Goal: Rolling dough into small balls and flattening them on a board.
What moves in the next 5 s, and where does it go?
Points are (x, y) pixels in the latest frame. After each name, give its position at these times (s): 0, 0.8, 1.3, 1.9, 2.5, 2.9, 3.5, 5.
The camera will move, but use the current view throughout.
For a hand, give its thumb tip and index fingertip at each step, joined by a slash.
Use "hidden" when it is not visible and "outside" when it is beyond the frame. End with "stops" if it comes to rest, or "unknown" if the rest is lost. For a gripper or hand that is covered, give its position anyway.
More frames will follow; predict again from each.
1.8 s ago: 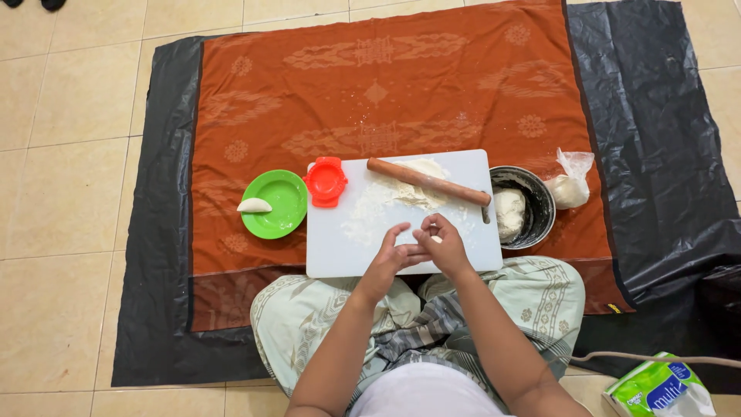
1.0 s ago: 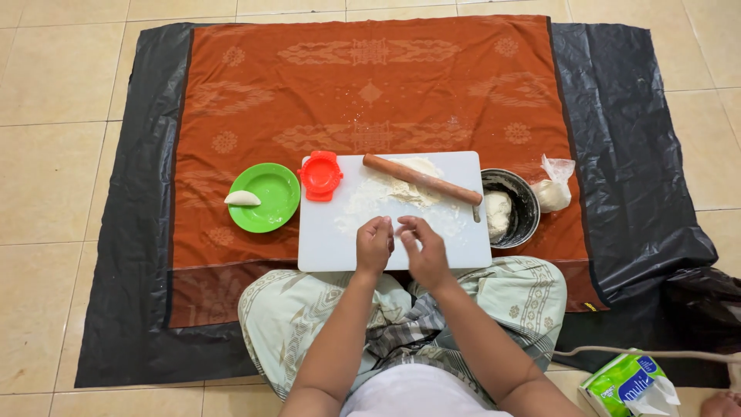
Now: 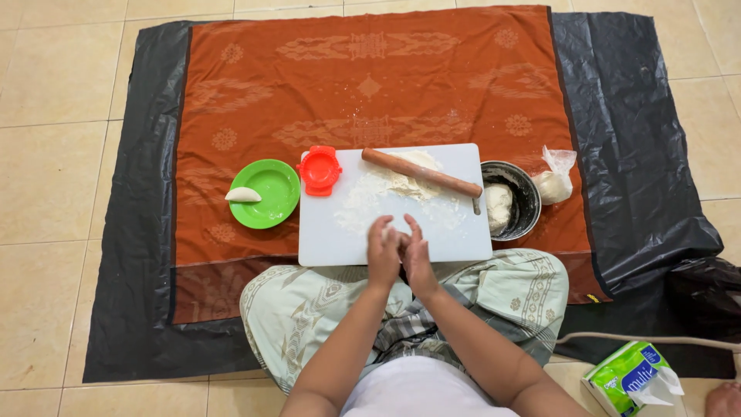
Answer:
small white dough ball: (396, 233) hidden hidden hidden (390, 212) hidden hidden hidden
left hand: (397, 229)/(395, 217) (402, 231)/(412, 227) (355, 232)/(367, 237) (334, 228)/(347, 234) (330, 233)/(343, 238) (336, 231)/(349, 236) (335, 235)/(348, 239) (322, 229)/(327, 232)
right hand: (437, 231)/(414, 211) (430, 222)/(426, 238) (383, 207)/(387, 209) (396, 235)/(386, 225) (386, 255)/(385, 243) (376, 207)/(369, 203) (403, 238)/(394, 234) (373, 225)/(362, 224)

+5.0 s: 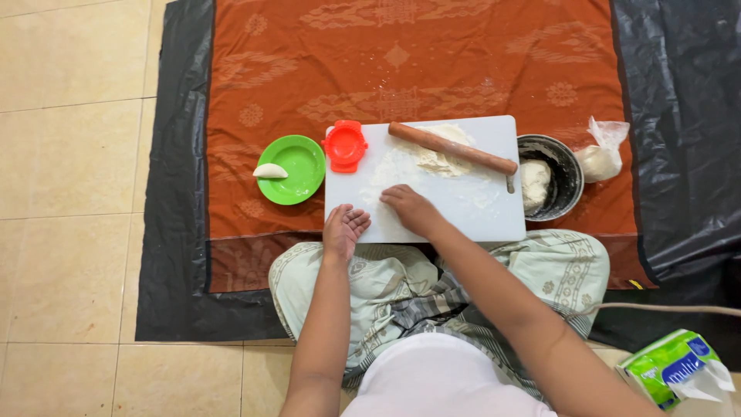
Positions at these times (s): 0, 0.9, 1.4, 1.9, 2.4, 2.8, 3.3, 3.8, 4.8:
small white dough ball: hidden (465, 201) (433, 195) (430, 196) (427, 199) stops
wooden rolling pin: (453, 148) (453, 148) (453, 148) (453, 148) (453, 148) (451, 147) (447, 149) (431, 166) (431, 169)
left hand: (342, 203)/(348, 206) (346, 203)/(350, 204) (344, 203)/(348, 204) (345, 204)/(349, 205) (346, 205)/(350, 206) (346, 206)/(349, 206) (371, 197)/(366, 195) (390, 183)/(379, 169) (394, 194)/(387, 196)
right hand: (394, 201)/(383, 199) (466, 205)/(463, 193) (437, 199)/(436, 190) (407, 211)/(406, 190) (390, 212)/(409, 185) (465, 166)/(471, 144) (472, 170)/(476, 156) (478, 160)/(483, 145) (411, 208)/(415, 173)

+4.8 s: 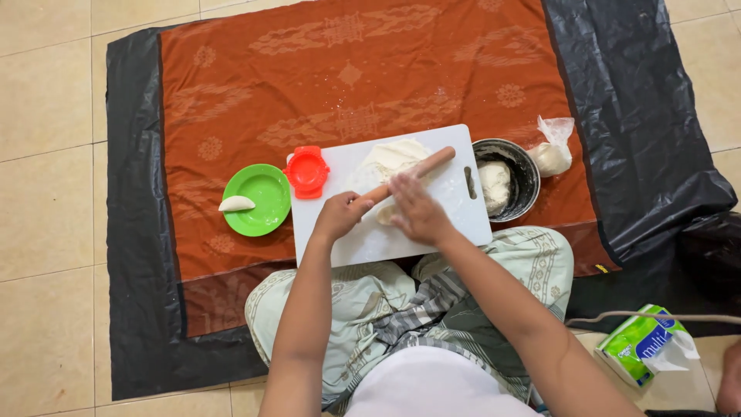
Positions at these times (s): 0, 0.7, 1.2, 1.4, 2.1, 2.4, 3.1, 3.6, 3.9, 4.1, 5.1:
wooden rolling pin: (402, 180) (401, 170) (388, 164) (390, 164) (409, 172) (410, 178) (384, 162) (378, 155) stops
left hand: (370, 206)/(364, 209) (366, 178)/(363, 187) (345, 168)/(350, 180) (347, 170)/(353, 181) (365, 197)/(367, 180) (368, 208)/(363, 198) (360, 208)/(351, 198) stops
right hand: (388, 218)/(389, 184) (401, 192)/(408, 166) (405, 183)/(419, 160) (412, 192)/(417, 173) (405, 187)/(414, 160) (410, 190)/(415, 166) (415, 213)/(422, 186) (392, 210)/(390, 192) (388, 204)/(390, 190) (392, 189)/(395, 175) (388, 187)/(401, 167)

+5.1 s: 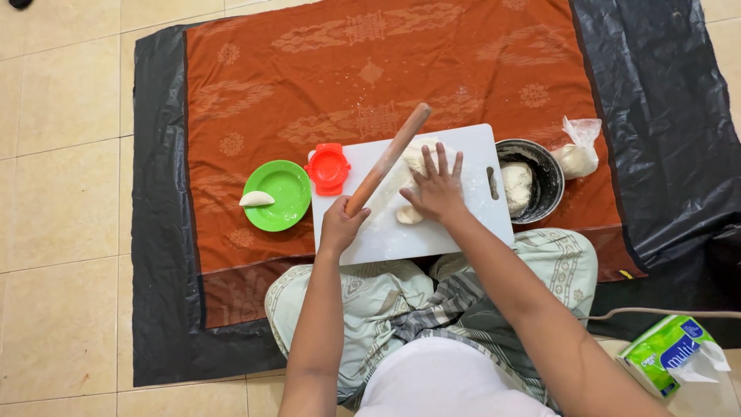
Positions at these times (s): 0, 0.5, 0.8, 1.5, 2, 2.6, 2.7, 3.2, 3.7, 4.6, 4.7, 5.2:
wooden rolling pin: (388, 161) (388, 162) (387, 165) (396, 172) (416, 176) (420, 176) (420, 177) (419, 173) (418, 173) (423, 176) (421, 176) (419, 189)
left hand: (370, 211)/(360, 206) (370, 214)/(361, 208) (370, 214)/(361, 208) (375, 215)/(363, 208) (376, 202)/(376, 186) (382, 205)/(380, 187) (383, 206)/(381, 186) (393, 200)/(380, 190) (389, 197)/(380, 184) (384, 204)/(382, 183) (384, 204)/(383, 182) (395, 214)/(384, 199)
right hand: (399, 191)/(412, 171) (425, 204)/(424, 185) (427, 206)/(431, 187) (432, 191)/(435, 172) (414, 205)/(431, 167) (396, 221)/(405, 176) (418, 193)/(429, 161) (399, 226)/(400, 181) (429, 183)/(441, 158) (403, 209)/(409, 176) (431, 180)/(443, 153) (434, 198)/(440, 167)

